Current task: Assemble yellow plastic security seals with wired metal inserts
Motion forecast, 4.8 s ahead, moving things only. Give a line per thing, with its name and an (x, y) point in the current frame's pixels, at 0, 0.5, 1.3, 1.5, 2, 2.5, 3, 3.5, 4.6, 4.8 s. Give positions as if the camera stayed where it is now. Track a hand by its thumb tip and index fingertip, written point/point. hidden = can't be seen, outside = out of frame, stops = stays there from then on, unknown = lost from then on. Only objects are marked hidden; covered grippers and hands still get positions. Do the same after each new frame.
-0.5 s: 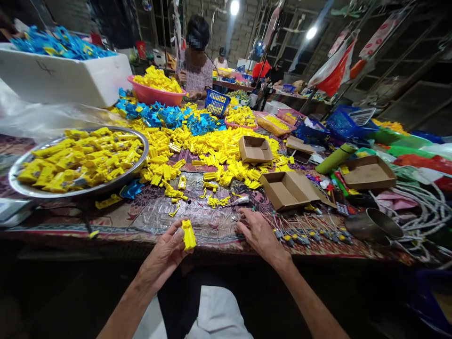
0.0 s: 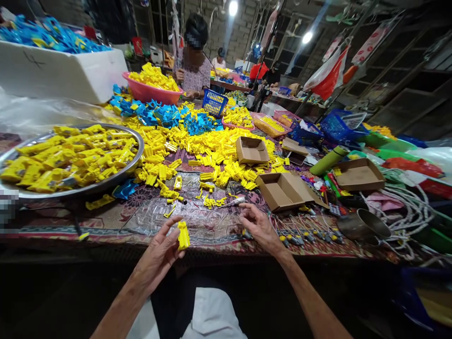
yellow plastic housing: (183, 235) (192, 237) (190, 231) (190, 230) (191, 230) (192, 229) (194, 229) (194, 242) (198, 251) (199, 251)
small metal motor with wires: (246, 234) (220, 238) (210, 237) (210, 237) (210, 237) (209, 236) (211, 236) hidden hidden hidden
left hand: (182, 230)/(182, 216) (196, 226)/(198, 224) (196, 218)/(194, 223) (196, 218)/(194, 224) (197, 218)/(195, 225) (198, 218)/(196, 225) (199, 219)/(200, 219) (191, 235)/(197, 227) (197, 239)/(203, 236) (197, 237)/(203, 237)
right hand: (241, 217)/(238, 207) (221, 220)/(219, 207) (223, 234)/(219, 228) (224, 228)/(220, 225) (214, 230)/(210, 230) (215, 229)/(213, 233) (217, 231)/(219, 230) (205, 234)/(204, 230) stops

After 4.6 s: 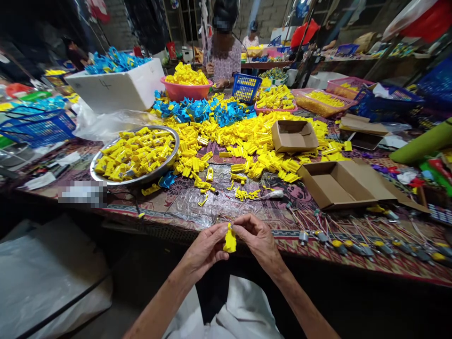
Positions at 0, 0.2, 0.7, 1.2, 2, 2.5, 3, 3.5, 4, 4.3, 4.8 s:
yellow plastic housing: (230, 240) (231, 240) (229, 245) (230, 245) (232, 243) (231, 244) (231, 246) (232, 245) (233, 247) stops
left hand: (228, 228)/(234, 227) (228, 227)/(234, 227) (231, 227)/(232, 232) (232, 229)/(231, 232) (231, 229)/(235, 233) (231, 229)/(234, 234) (231, 232)/(232, 235) (230, 233)/(233, 232) (234, 236)/(235, 234) (237, 237)/(235, 238) (231, 236)/(235, 236)
right hand: (233, 226)/(235, 226) (235, 225)/(236, 225) (236, 231)/(233, 225) (235, 232)/(232, 234) (236, 228)/(236, 232) (236, 231)/(234, 234) (236, 235)/(235, 235) (234, 235)/(233, 232) (235, 236)/(234, 236) stops

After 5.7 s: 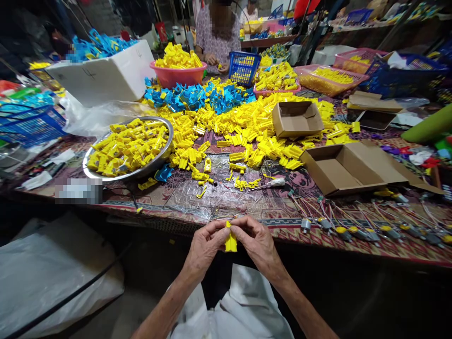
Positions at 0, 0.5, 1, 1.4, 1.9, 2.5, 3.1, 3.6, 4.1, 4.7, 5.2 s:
yellow plastic housing: (230, 239) (229, 239) (226, 244) (225, 244) (220, 236) (220, 237) (223, 236) (220, 245) (225, 236) (217, 239) (223, 235)
left hand: (231, 230)/(232, 226) (229, 228)/(231, 226) (227, 232)/(228, 235) (225, 232)/(228, 233) (220, 224)/(225, 224) (222, 225)/(225, 227) (224, 226)/(226, 226) (220, 232)/(225, 232) (227, 224)/(232, 224) (221, 225)/(228, 228) (227, 222)/(233, 225)
right hand: (231, 227)/(230, 228) (233, 227)/(229, 228) (249, 225)/(249, 222) (244, 217)/(239, 218) (240, 237)/(236, 241) (253, 224)/(250, 226) (232, 232)/(233, 231) (240, 231)/(239, 225) (234, 243)/(233, 240) (242, 237)/(244, 239) (235, 244)/(234, 239)

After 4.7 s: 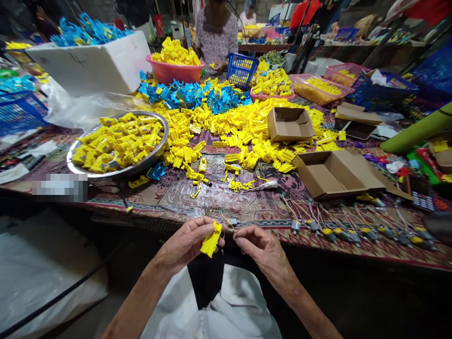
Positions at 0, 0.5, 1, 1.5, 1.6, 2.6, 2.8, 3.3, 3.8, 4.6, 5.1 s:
yellow plastic housing: (211, 240) (218, 236) (218, 236) (223, 238) (222, 237) (225, 238) (228, 241) (232, 242) (229, 235) (223, 231) (225, 236)
left hand: (215, 226)/(222, 229) (222, 223)/(227, 226) (223, 223)/(225, 226) (228, 226)/(231, 227) (227, 225)/(230, 226) (232, 226)/(232, 227) (235, 231)/(235, 231) (241, 233)/(240, 234) (235, 223)/(236, 223) (228, 219)/(230, 222) (232, 223)/(233, 226)
right hand: (236, 238)/(237, 240) (229, 245)/(228, 240) (235, 232)/(232, 231) (234, 226)/(234, 228) (235, 226)/(235, 225) (231, 238)/(233, 237) (232, 239)/(234, 238) (233, 241)/(237, 243) (233, 233)/(236, 236) (236, 228)/(236, 240) (231, 238)/(236, 245)

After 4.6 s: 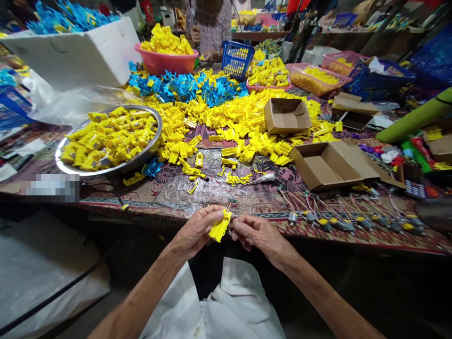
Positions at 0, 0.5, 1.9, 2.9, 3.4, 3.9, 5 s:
yellow plastic housing: (220, 226) (222, 230) (221, 240) stops
left hand: (225, 214)/(228, 216) (229, 217)/(231, 220) (226, 226)/(228, 231) stops
right hand: (234, 222)/(234, 234) (229, 232)/(234, 239) (235, 224)/(236, 233) (232, 225)/(233, 232) (233, 226)/(233, 231) (242, 221)/(240, 229) (233, 226)/(235, 235)

